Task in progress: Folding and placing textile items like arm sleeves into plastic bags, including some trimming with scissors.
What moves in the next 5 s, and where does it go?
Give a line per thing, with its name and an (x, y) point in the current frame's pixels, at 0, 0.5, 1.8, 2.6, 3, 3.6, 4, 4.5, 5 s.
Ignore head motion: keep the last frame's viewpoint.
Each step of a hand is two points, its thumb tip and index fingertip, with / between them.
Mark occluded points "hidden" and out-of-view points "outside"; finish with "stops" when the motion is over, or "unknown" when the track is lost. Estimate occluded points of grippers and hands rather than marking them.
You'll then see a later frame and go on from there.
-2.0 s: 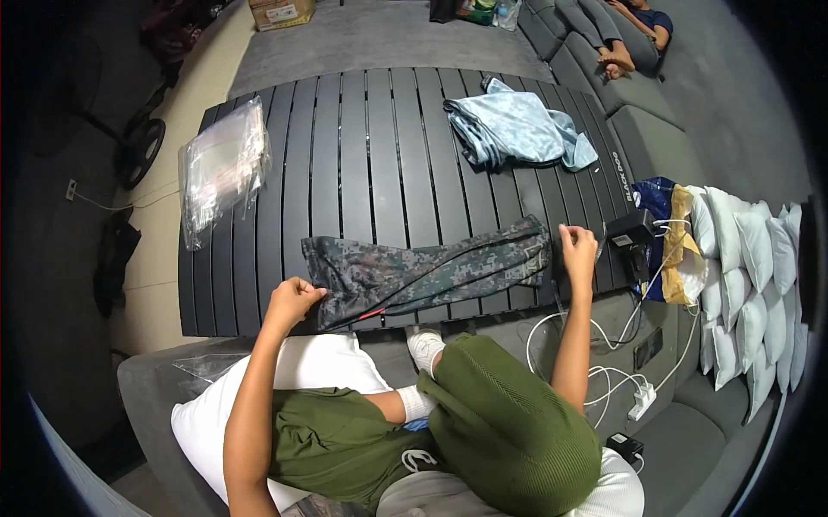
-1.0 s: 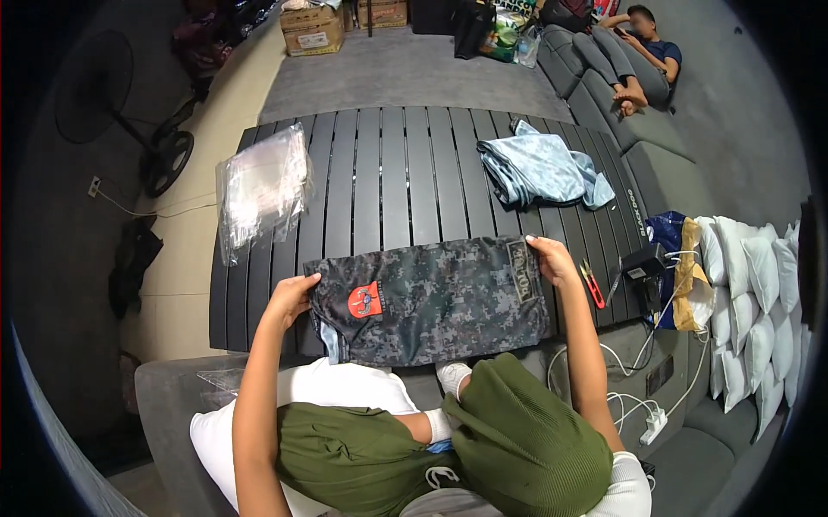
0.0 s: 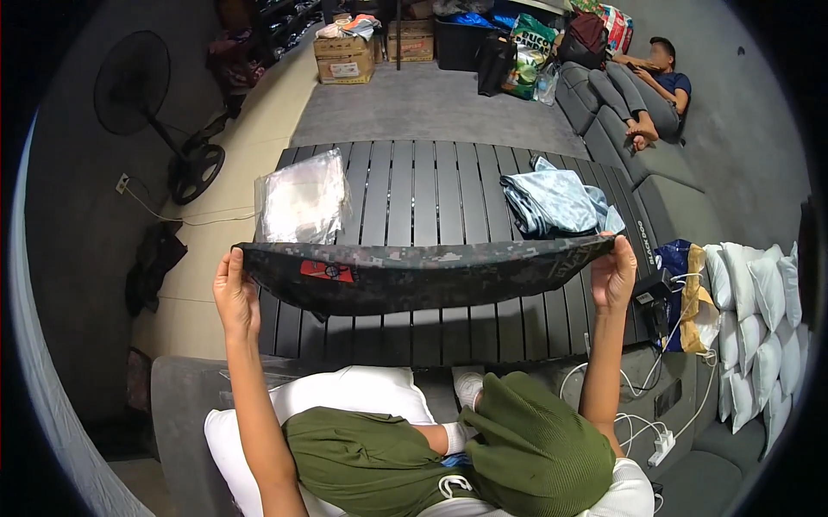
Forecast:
camouflage fabric sleeve with red logo: (424, 275) (391, 290) (407, 278) (410, 290) (415, 290) (397, 296) (406, 296) (433, 271) (451, 216)
left hand: (233, 252)/(240, 253) (226, 253)/(231, 252) (235, 261)/(231, 260) (222, 264)/(224, 256) (226, 263)/(232, 258) (221, 264)/(224, 260) (217, 268)/(219, 264) (292, 223)/(292, 220) (266, 211)/(271, 207)
right hand: (621, 241)/(609, 237) (559, 268)/(562, 271) (600, 254)/(603, 242) (595, 265)/(598, 243) (602, 265)/(600, 257) (563, 285)/(563, 278) (585, 271)/(588, 268) (577, 212)/(575, 214) (635, 210)/(630, 210)

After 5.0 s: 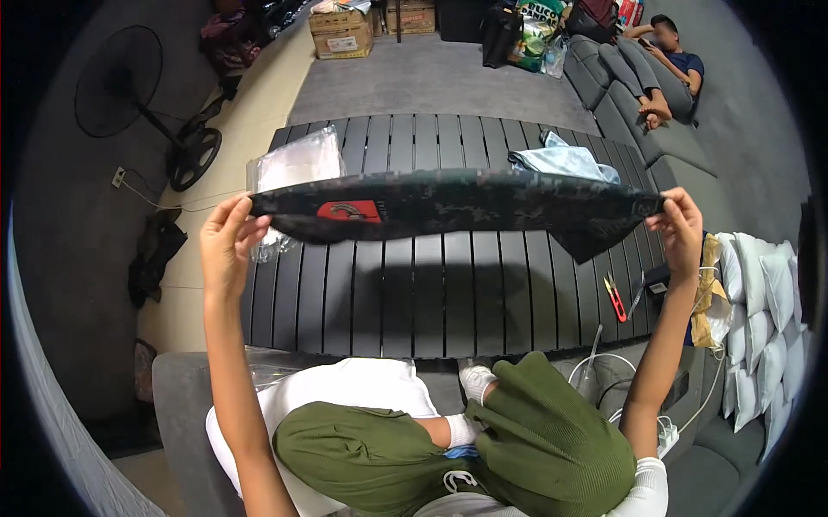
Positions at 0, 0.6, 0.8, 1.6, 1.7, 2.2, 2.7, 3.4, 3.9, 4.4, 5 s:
camouflage fabric sleeve with red logo: (453, 204) (442, 275) (455, 271) (450, 275) (449, 275) (456, 274) (439, 244) (426, 279) (417, 281) (411, 263) (427, 245)
left hand: (247, 204)/(253, 198) (331, 228)/(329, 228) (364, 279)/(344, 263) (319, 283)/(325, 283) (337, 252)/(335, 261) (348, 214)/(344, 228) (274, 225)/(271, 213) (291, 266)/(290, 260) (281, 269)/(280, 262) (216, 282)/(216, 273) (267, 214)/(271, 210)
right hand: (657, 200)/(651, 199) (552, 224)/(552, 228) (563, 224)/(562, 227) (559, 222)/(556, 223) (561, 222)/(558, 223) (558, 220)/(557, 222) (598, 214)/(596, 215) (551, 225)/(553, 229) (559, 233)/(556, 221) (616, 232)/(618, 230) (584, 198)/(579, 197)

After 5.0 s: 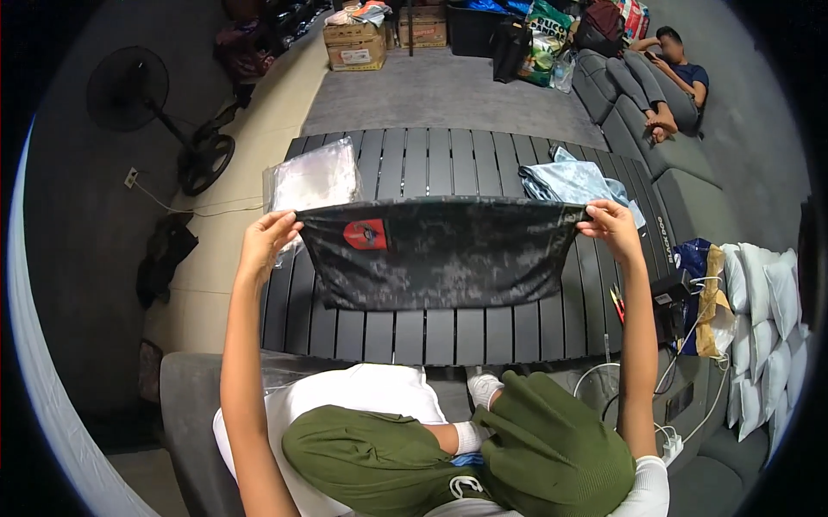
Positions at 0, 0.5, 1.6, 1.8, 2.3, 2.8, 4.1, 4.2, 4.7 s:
camouflage fabric sleeve with red logo: (442, 252) (445, 257) (440, 284) (440, 285) (449, 283) (435, 282) (512, 236) (507, 242) (450, 281)
left hand: (288, 218)/(292, 214) (301, 299)/(303, 293) (321, 266)/(316, 256) (324, 267)/(318, 254) (365, 289)/(358, 264) (467, 275)/(462, 261) (434, 191)/(458, 193) (395, 217)/(416, 216) (342, 282)/(349, 285)
right hand: (591, 209)/(587, 209) (592, 278)/(588, 271) (549, 251)/(553, 243) (552, 255)/(553, 247) (546, 262)/(553, 243) (535, 273)/(552, 271) (624, 249)/(588, 222) (616, 241)/(593, 219) (562, 264)/(549, 255)

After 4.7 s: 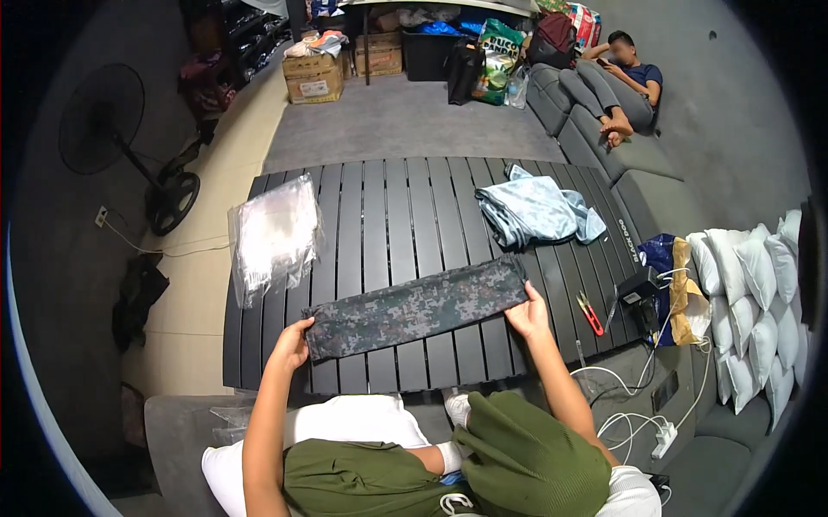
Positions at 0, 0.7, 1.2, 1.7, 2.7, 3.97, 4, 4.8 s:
camouflage fabric sleeve with red logo: (418, 309) (425, 308) (385, 316) (376, 319) (367, 322) (381, 329) stops
left hand: (313, 318)/(321, 320) (328, 289)/(335, 292) (420, 280)/(423, 286) (327, 316)/(318, 316) (312, 308)/(303, 309) (336, 292)/(328, 288) (338, 293)/(329, 289) (338, 288)/(336, 280)
right hand: (528, 280)/(514, 273) (521, 281)/(524, 268) (443, 328)/(457, 286) (460, 320)/(471, 278) (414, 323)/(400, 296) (405, 295)/(395, 284) (399, 291)/(390, 279) (387, 271)/(389, 265)

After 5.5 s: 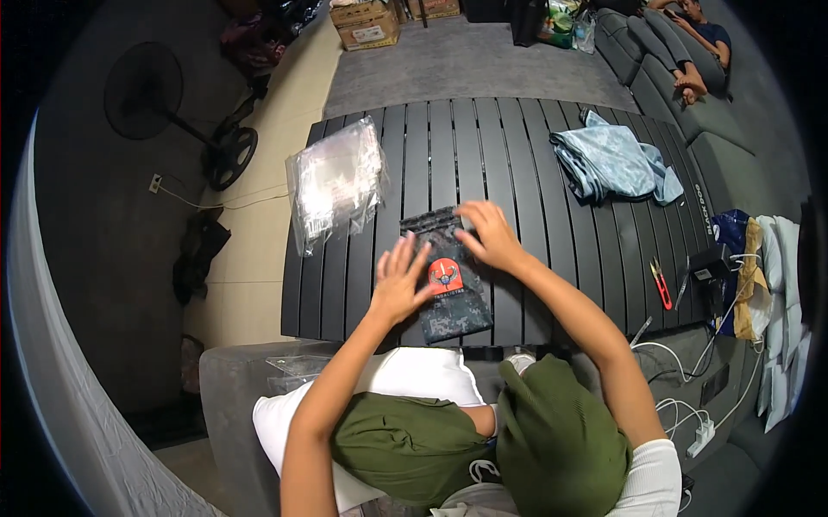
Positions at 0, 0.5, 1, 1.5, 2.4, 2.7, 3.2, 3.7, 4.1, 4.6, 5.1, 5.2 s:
camouflage fabric sleeve with red logo: (446, 275) (458, 281) (467, 290) (471, 269) (472, 249) (471, 248) (471, 246) (476, 254) stops
left hand: (438, 290)/(427, 248) (439, 346)/(453, 328) (433, 311)/(438, 299) (443, 243)/(436, 232) (462, 301)/(461, 280) (465, 288)/(465, 266) (461, 286)/(467, 274) (460, 292)/(457, 285) (460, 279)/(457, 261) (463, 289)/(453, 241) (384, 240)/(371, 226) (382, 236)/(362, 220)
right hand: (465, 236)/(464, 214) (484, 356)/(474, 324) (503, 312)/(498, 307) (494, 242)/(502, 233) (522, 292)/(513, 265) (509, 276)/(498, 255) (506, 268)/(502, 259) (512, 286)/(510, 281) (506, 288)/(506, 280) (492, 284)/(491, 244) (474, 298)/(467, 263) (476, 300)/(467, 268)

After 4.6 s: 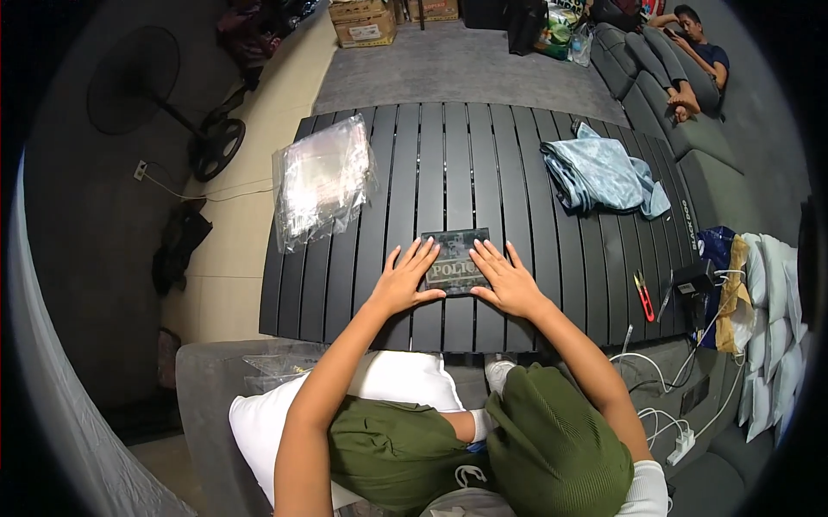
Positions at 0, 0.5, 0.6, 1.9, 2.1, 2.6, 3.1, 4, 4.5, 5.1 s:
camouflage fabric sleeve with red logo: (455, 261) (455, 261) (455, 261) (455, 261) (455, 261) (455, 261) (478, 283) (488, 281) stops
clear plastic bag: hidden hidden hidden (326, 178) (326, 177) (324, 177) (390, 211) (432, 279) (443, 253) (468, 259)
left hand: (443, 294)/(436, 246) (366, 241)/(353, 226) (364, 237)/(345, 220) (341, 217)/(328, 201) (337, 207)/(333, 183) (326, 203)/(324, 185) (393, 243)/(378, 220) (412, 280)/(415, 270) (449, 296)/(452, 270) (479, 301)/(482, 280)
right hand: (474, 290)/(474, 250) (455, 303)/(449, 269) (456, 305)/(449, 273) unknown

